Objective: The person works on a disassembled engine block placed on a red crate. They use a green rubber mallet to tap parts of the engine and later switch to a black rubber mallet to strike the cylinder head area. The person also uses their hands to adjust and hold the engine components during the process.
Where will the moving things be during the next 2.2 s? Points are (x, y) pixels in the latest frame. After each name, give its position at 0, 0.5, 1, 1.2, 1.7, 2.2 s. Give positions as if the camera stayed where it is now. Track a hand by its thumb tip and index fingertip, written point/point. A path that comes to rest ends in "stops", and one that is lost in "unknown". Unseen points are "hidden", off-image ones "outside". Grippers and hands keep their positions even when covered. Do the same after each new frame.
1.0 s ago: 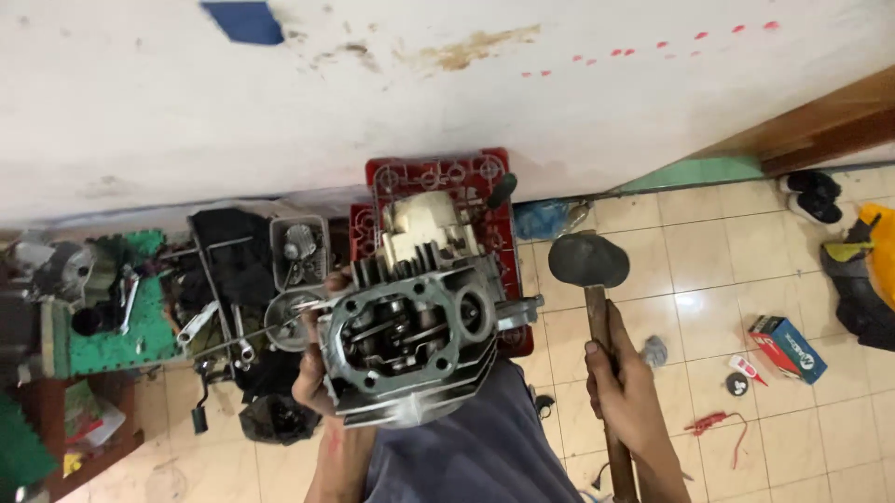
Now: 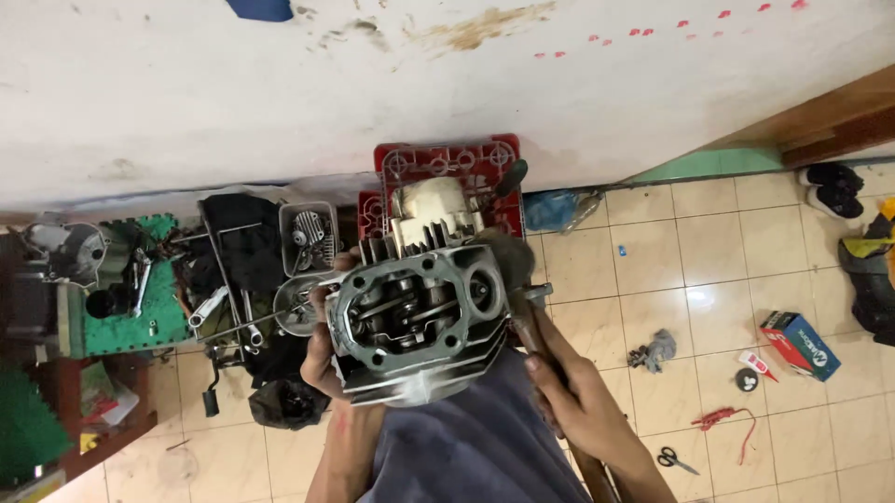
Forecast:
black rubber mallet with wooden handle: (529, 321) (542, 316) (568, 298) (523, 335) (585, 308) (588, 305)
left hand: (314, 336)/(317, 288) (315, 338)/(323, 292) (318, 336)/(346, 289) (315, 334)/(338, 277) (320, 338)/(334, 289) (312, 339)/(317, 295)
right hand: (525, 364)/(522, 306) (539, 346)/(556, 300) (557, 329)/(568, 285) (541, 361)/(542, 305) (574, 330)/(594, 290) (576, 339)/(589, 293)

